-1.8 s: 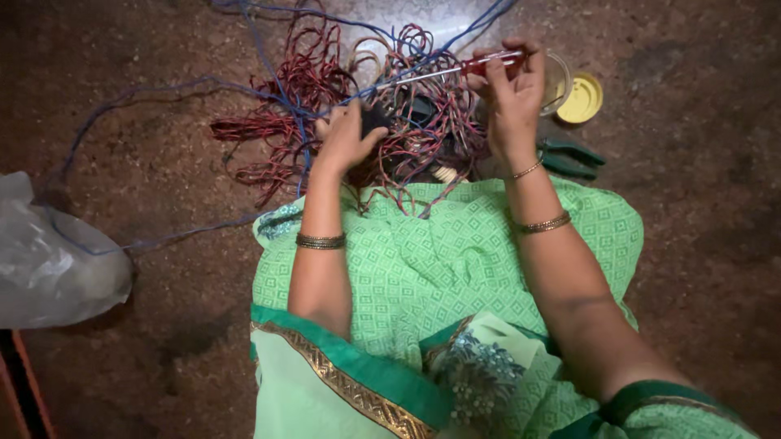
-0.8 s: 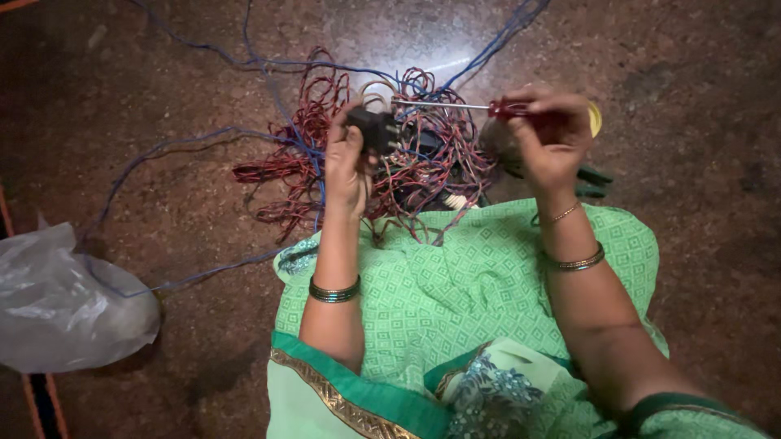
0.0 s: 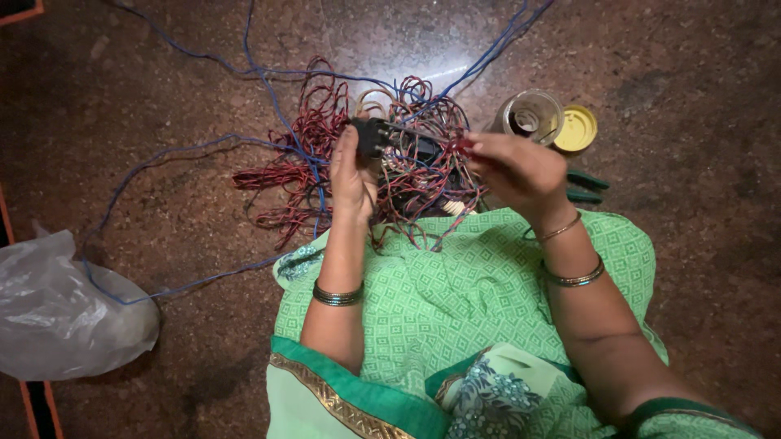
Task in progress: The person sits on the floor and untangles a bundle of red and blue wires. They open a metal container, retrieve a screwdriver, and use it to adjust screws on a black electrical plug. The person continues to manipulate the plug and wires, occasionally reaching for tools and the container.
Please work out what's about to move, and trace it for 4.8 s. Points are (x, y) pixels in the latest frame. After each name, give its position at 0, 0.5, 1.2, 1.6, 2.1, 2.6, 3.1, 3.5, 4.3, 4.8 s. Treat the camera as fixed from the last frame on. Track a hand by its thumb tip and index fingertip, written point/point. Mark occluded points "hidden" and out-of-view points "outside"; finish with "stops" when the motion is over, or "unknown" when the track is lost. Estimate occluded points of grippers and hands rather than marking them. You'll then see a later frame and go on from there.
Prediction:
black electrical plug: (369, 137) (375, 140) (360, 130) (372, 136) (373, 138) (362, 144) (410, 152) (405, 157) (404, 167) (371, 169)
red-handled screwdriver: (454, 144) (456, 146) (475, 123) (467, 141) (464, 143) (467, 137) (450, 157) (442, 161) (448, 152) (435, 119)
left hand: (350, 131)/(362, 117) (356, 130)/(367, 122) (349, 130)/(352, 107) (364, 133)/(366, 108) (368, 134)/(366, 108) (345, 134)/(333, 122) (384, 145)/(395, 128) (395, 151)/(399, 137) (377, 156)/(395, 148) (348, 152)/(365, 152)
right hand: (472, 160)/(479, 146) (469, 163)/(475, 143) (494, 144)/(492, 124) (485, 154)/(479, 139) (482, 158)/(474, 140) (506, 145)/(501, 132) (435, 165)/(438, 144) (426, 166)/(435, 155) (428, 170)/(428, 154) (448, 159)/(441, 135)

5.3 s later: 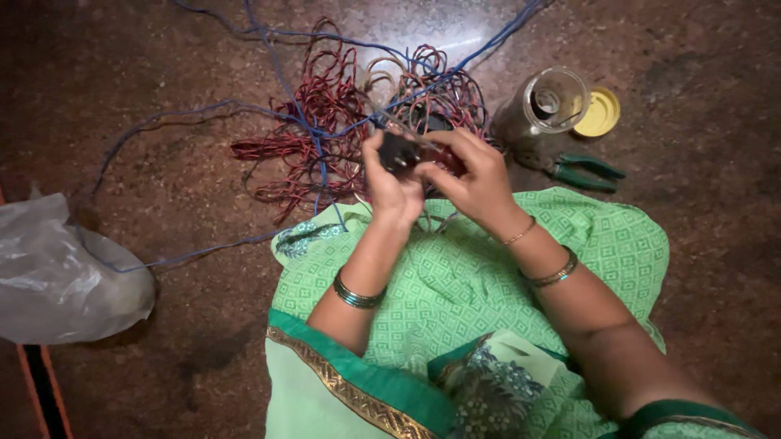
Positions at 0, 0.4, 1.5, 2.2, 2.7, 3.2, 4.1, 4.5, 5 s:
black electrical plug: (399, 152) (410, 160) (375, 151) (375, 151) (360, 148) stops
red-handled screwdriver: (422, 149) (402, 143) (474, 168) (455, 175) (434, 182) (418, 178) (437, 181) stops
left hand: (374, 135)/(393, 135) (389, 144)/(408, 143) (350, 132)/(378, 133) (348, 134)/(375, 131) (332, 138)/(352, 129) (323, 137)/(344, 123) (326, 135)/(348, 126) stops
right hand: (421, 169)/(430, 141) (434, 152)/(430, 137) (486, 186)/(481, 163) (468, 190)/(458, 170) (442, 203)/(434, 173) (428, 199)/(418, 170) (452, 198)/(441, 177) (454, 198)/(444, 176) (447, 199)/(449, 176)

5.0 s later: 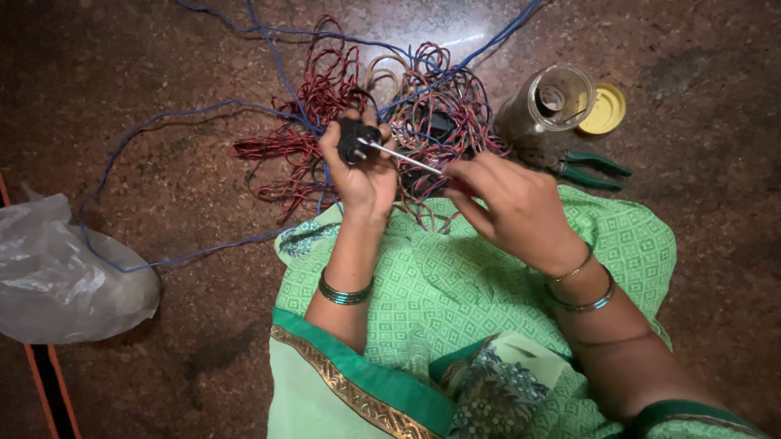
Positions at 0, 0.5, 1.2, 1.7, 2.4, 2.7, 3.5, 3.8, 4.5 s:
black electrical plug: (356, 140) (357, 140) (356, 139) (344, 138) (346, 136) (349, 139) (337, 137) (321, 132) (350, 141)
red-handled screwdriver: (439, 173) (439, 177) (441, 179) (437, 184) (446, 157) (439, 162) (434, 164) (452, 129) (438, 124)
left hand: (328, 126)/(353, 117) (328, 123)/(355, 117) (333, 126)/(346, 116) (323, 128)/(336, 114) (315, 120)/(347, 115) (317, 121)/(349, 116) (309, 123)/(333, 114) (288, 124)/(315, 116) (317, 125)/(341, 120)
right hand: (449, 194)/(451, 171) (449, 197)/(446, 176) (452, 198)/(447, 178) (446, 184)/(438, 189) (464, 175)/(454, 155) (457, 182)/(447, 162) (442, 177)/(434, 159) (458, 141)/(451, 140) (493, 347)/(462, 291)

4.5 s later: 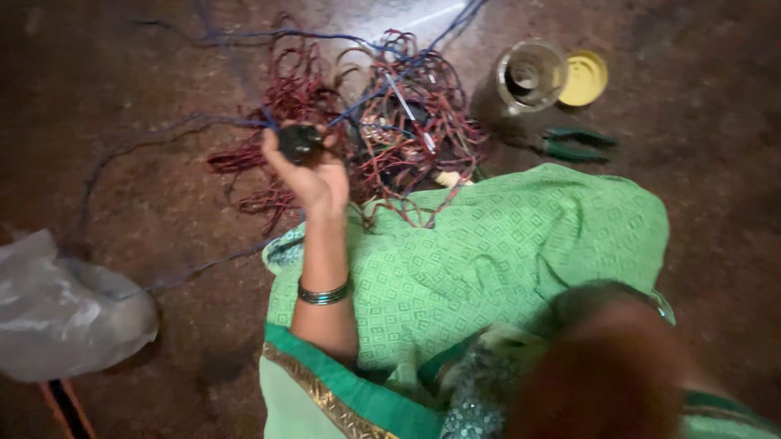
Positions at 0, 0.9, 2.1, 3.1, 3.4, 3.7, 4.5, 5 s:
black electrical plug: (300, 144) (270, 152) (445, 169) (444, 177) (449, 175) (450, 171) stops
clear open jar: (522, 84) (522, 84) (479, 102) (473, 100) (472, 98) (472, 92) stops
left hand: (260, 134)/(287, 124) (237, 142)/(264, 129) (456, 183)/(463, 135) (461, 183)/(461, 133) (462, 183)/(461, 132) (462, 179)/(457, 129) (461, 180)/(457, 134) (460, 173)/(463, 123)
right hand: (453, 351)/(412, 299) (445, 300)/(440, 180) (507, 109)/(499, 88) (481, 124)/(485, 121) (483, 121)/(488, 120) (479, 115)/(481, 115) (473, 124)/(475, 124) (499, 96)/(494, 85)

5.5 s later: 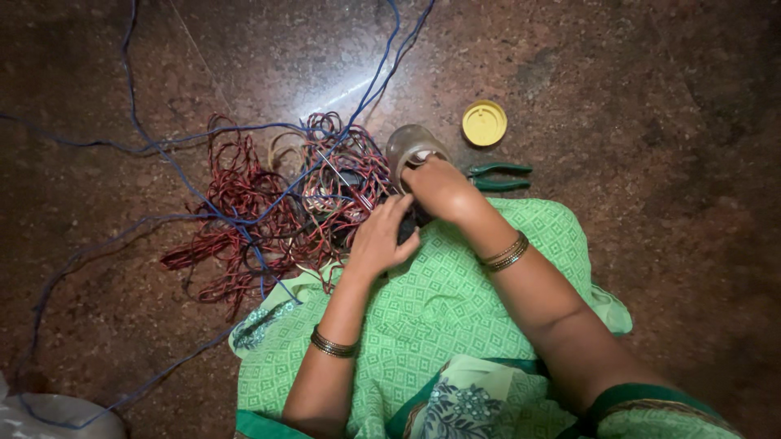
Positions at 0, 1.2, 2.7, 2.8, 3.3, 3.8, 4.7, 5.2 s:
black electrical plug: (406, 226) (407, 217) (395, 214) (394, 213) (287, 199) (264, 218) (270, 225) (274, 227)
green-handled screwdriver: hidden hidden hidden (426, 185) (398, 147) (333, 214) (331, 220) (326, 221)
clear open jar: (416, 155) (414, 167) (415, 183) (414, 184) (391, 183) stops
left hand: (416, 232)/(407, 194) (418, 223)/(406, 196) (419, 218)/(388, 173) (417, 217)/(387, 175) (251, 211)/(274, 190) (223, 214)/(252, 202) (233, 216)/(261, 210) (243, 222)/(261, 211)
right hand: (416, 186)/(410, 180) (417, 194)/(411, 190) (428, 194)/(421, 185) (440, 181)/(433, 167) (437, 142)/(437, 132) (370, 211)/(361, 207) (367, 221)/(354, 223) (360, 228)/(350, 220)

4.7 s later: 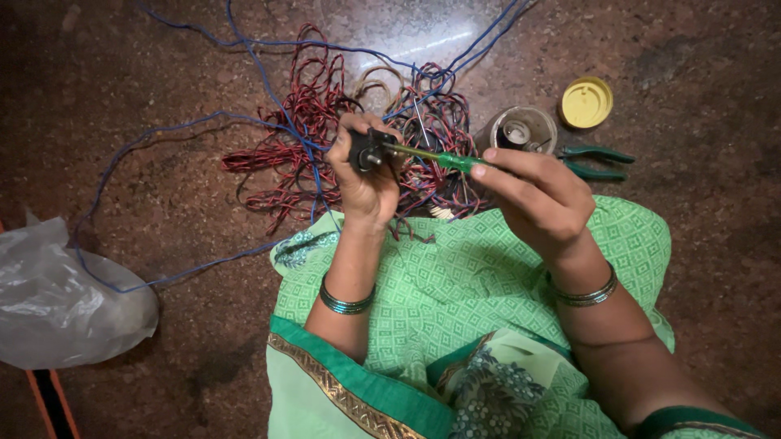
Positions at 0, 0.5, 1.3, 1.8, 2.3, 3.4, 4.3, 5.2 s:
black electrical plug: (370, 150) (373, 153) (389, 153) (395, 155) (393, 155) (383, 157) (382, 154) (389, 154)
left hand: (338, 130)/(363, 131) (347, 139)/(363, 133) (362, 135)/(377, 134) (362, 131)/(392, 137) (362, 131)/(397, 139) (370, 142)/(385, 140) (352, 133)/(377, 135) (363, 134)/(386, 139)
right hand: (485, 171)/(477, 168) (479, 176)/(478, 164) (470, 176)/(473, 151) (475, 176)/(463, 146) (460, 184)/(449, 162) (465, 187)/(441, 167) (449, 174)/(443, 169) (456, 187)/(441, 161)

